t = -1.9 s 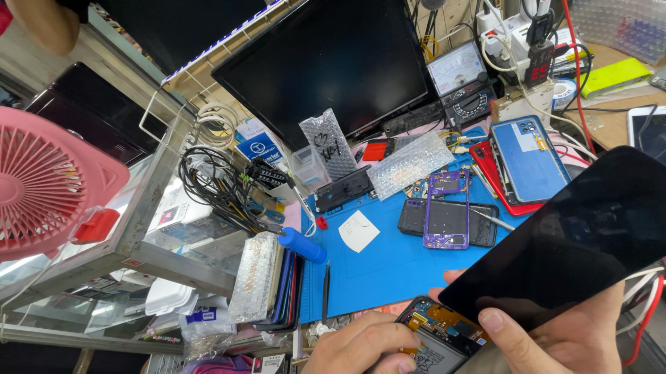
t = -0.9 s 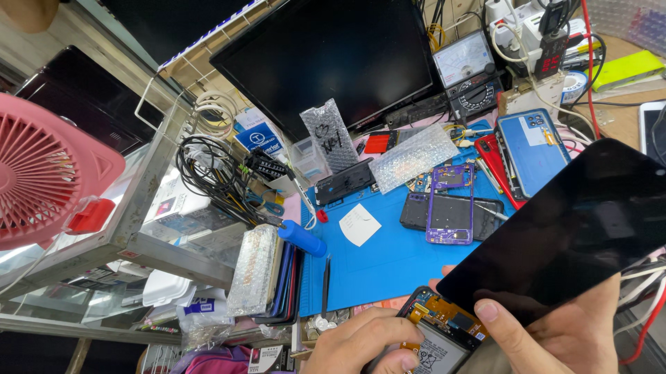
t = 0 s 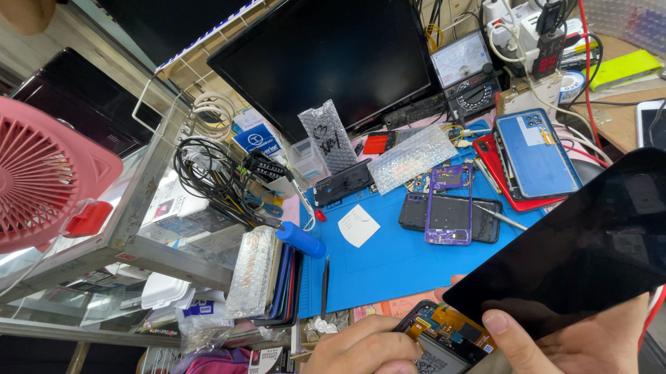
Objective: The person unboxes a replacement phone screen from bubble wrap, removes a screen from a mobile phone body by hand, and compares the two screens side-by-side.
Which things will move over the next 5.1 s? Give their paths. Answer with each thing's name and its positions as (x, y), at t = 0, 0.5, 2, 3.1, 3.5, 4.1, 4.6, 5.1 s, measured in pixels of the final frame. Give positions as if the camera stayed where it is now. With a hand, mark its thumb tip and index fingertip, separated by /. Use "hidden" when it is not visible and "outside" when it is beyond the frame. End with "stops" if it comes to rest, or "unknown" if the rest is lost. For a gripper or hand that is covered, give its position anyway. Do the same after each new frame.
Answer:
replacement phone screen with white and yellow stickers: (567, 244) (570, 246) (562, 241) (559, 250) (563, 258) (561, 247) (560, 245) (562, 252)
left hand: (418, 369)/(407, 356) (418, 369)/(408, 357) (412, 371)/(410, 350) (401, 362)/(402, 339) (403, 362)/(404, 344) (407, 363)/(409, 339) (408, 365)/(409, 341) (406, 363)/(408, 349)
right hand: (501, 306)/(592, 240) (500, 299)/(594, 227) (493, 303)/(581, 210) (489, 302)/(581, 219) (492, 298)/(590, 225) (496, 307)/(588, 241) (496, 303)/(586, 242) (496, 308)/(589, 237)

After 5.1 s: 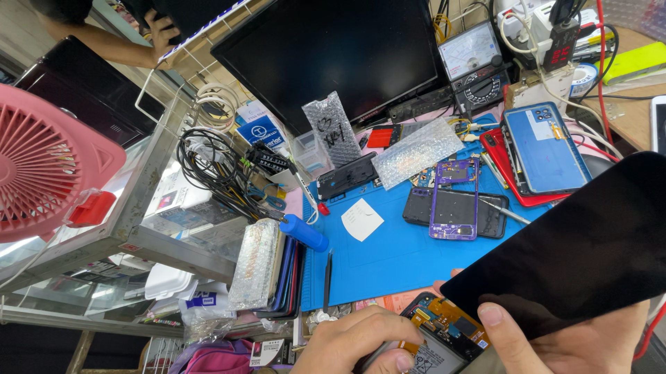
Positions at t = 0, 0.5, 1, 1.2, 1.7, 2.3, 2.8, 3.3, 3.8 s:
replacement phone screen with white and yellow stickers: (567, 245) (566, 246) (555, 240) (553, 241) (549, 240) (538, 237) (521, 230) (491, 228) (533, 206)
open phone body with exposed battery: (434, 342) (435, 343) (424, 341) (423, 341) (421, 340) (417, 341) (412, 344) (402, 347) (379, 294)
left hand: (408, 356)/(410, 342) (409, 352)/(411, 341) (403, 349)/(406, 328) (401, 348)/(405, 329) (400, 348)/(402, 327) (396, 350)/(399, 329) (396, 350)/(396, 322) (388, 350)/(387, 322) (374, 277)/(359, 237)
right hand: (499, 302)/(595, 230) (499, 306)/(594, 238) (488, 303)/(575, 232) (488, 303)/(576, 233) (487, 304)/(570, 236) (481, 301)/(560, 227) (470, 292)/(516, 208) (468, 276)/(486, 202) (508, 217)/(511, 197)

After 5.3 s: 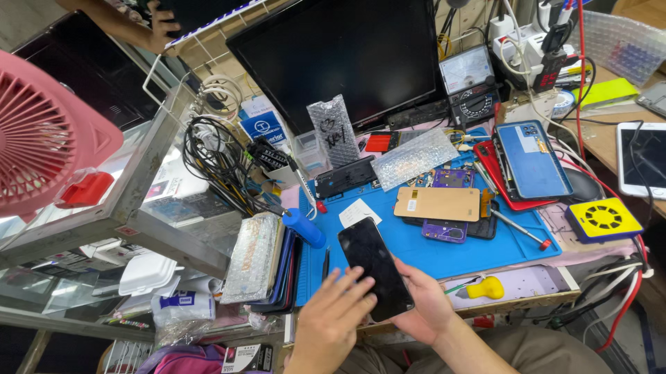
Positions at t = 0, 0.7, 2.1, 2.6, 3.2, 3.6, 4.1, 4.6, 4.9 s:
open phone body with exposed battery: (378, 272) (390, 308) (382, 311) (388, 304) (375, 310) (372, 310) (360, 321) (372, 302) (383, 287)
original phone screen with blue-stamped copper back: (375, 268) (389, 304) (381, 309) (386, 311) (380, 331) (373, 327) (360, 350) (364, 351) (351, 334)
left hand: (357, 305)/(371, 287) (360, 303)/(350, 264) (342, 317)/(332, 276) (348, 317)/(344, 293) (328, 312)/(337, 293) (319, 318)/(329, 306) (323, 337)/(329, 322) (330, 360)/(324, 344) (352, 331)/(307, 280)
right hand: (398, 260)/(366, 250) (420, 297)/(360, 289) (400, 293)/(363, 314) (404, 299)/(358, 294) (393, 330)/(362, 299) (390, 330)/(359, 300) (396, 347)/(356, 309) (410, 330)/(372, 290) (410, 319)/(381, 261)

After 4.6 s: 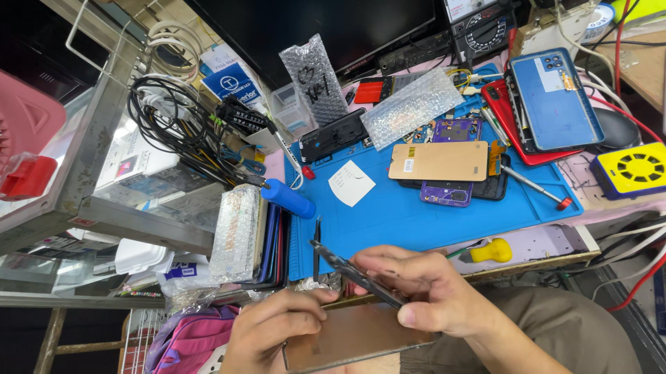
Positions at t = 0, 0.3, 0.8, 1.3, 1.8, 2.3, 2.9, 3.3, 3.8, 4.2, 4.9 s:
open phone body with exposed battery: (364, 280) (376, 265) (416, 269) (379, 289) (369, 279) (312, 304) (262, 305) (280, 319) (288, 322) (301, 318) (299, 325)
original phone screen with blue-stamped copper back: (356, 335) (342, 314) (331, 341) (314, 342) (331, 332) (283, 338) (219, 339) (235, 334) (240, 335) (254, 329) (251, 334)
left hand: (319, 345)/(311, 330) (341, 314)/(293, 255) (412, 362)/(376, 290) (384, 365)/(325, 277) (393, 353)/(361, 256) (329, 314)/(338, 245) (271, 287)/(303, 244) outside/(304, 265) outside/(311, 266) outside/(314, 270) outside/(317, 272)
right hand: (407, 313)/(365, 265) (406, 304)/(374, 232) (433, 326)/(404, 228) (394, 345)/(394, 232) (391, 337)/(393, 230) (367, 363)/(348, 281) (369, 328)/(365, 317) (372, 336)/(369, 327) (366, 350)/(351, 336) (371, 364)/(366, 340) outside/(364, 341)

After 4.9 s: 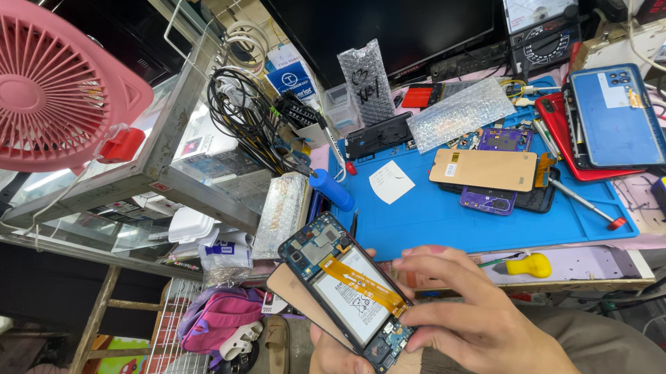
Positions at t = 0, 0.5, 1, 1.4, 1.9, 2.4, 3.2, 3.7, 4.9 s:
open phone body with exposed battery: (349, 291) (387, 277) (453, 253) (384, 231) (381, 220) (381, 224) (421, 223) stops
original phone screen with blue-stamped copper back: (301, 296) (348, 309) (343, 328) (323, 296) (344, 294) (355, 293) (395, 315) (394, 312) (423, 269)
left hand: (371, 363)/(362, 253) (415, 346)/(387, 273) (406, 357)/(361, 260) (359, 352)/(334, 241) (361, 360)/(375, 250) (367, 365)/(384, 252) outside/(426, 343) outside/(427, 344) (427, 354)/(436, 299)
right hand: (411, 350)/(408, 315) (397, 346)/(395, 248) (458, 321)/(427, 243) (402, 259)/(410, 202) (396, 246)/(403, 205) (406, 245)/(398, 226) (427, 296)/(424, 296) (427, 295)/(427, 297) (451, 250)/(451, 253)

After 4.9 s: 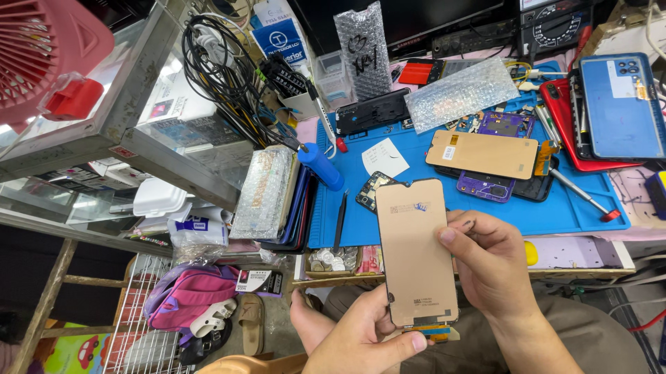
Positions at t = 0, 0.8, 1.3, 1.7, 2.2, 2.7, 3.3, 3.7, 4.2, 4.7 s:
replacement phone screen with white and yellow stickers: (484, 155) (484, 155) (480, 153) (491, 151) (490, 145) (575, 121) (428, 206) (423, 208) (421, 210) (425, 206)
original phone screen with blue-stamped copper back: (416, 252) (405, 248) (401, 245) (388, 243) (366, 243) (359, 239) (344, 221) (359, 222) (356, 227) (344, 225)
left hand: (420, 340)/(428, 282) (408, 324)/(415, 280) (402, 318)/(409, 277) (394, 310)/(399, 264) (375, 301)/(373, 259) (372, 293)/(362, 254) (352, 294)/(346, 233) (365, 295)/(359, 235) (364, 292)/(356, 236) (357, 291)/(335, 226)
right hand: (447, 232)/(446, 236) (461, 207)/(476, 177) (480, 205)/(500, 148) (495, 177)/(514, 125) (499, 157)/(503, 113) (566, 145)/(578, 115) (456, 220)/(439, 200) (453, 218)/(431, 201) (453, 220)/(432, 202) (454, 220)/(433, 195)

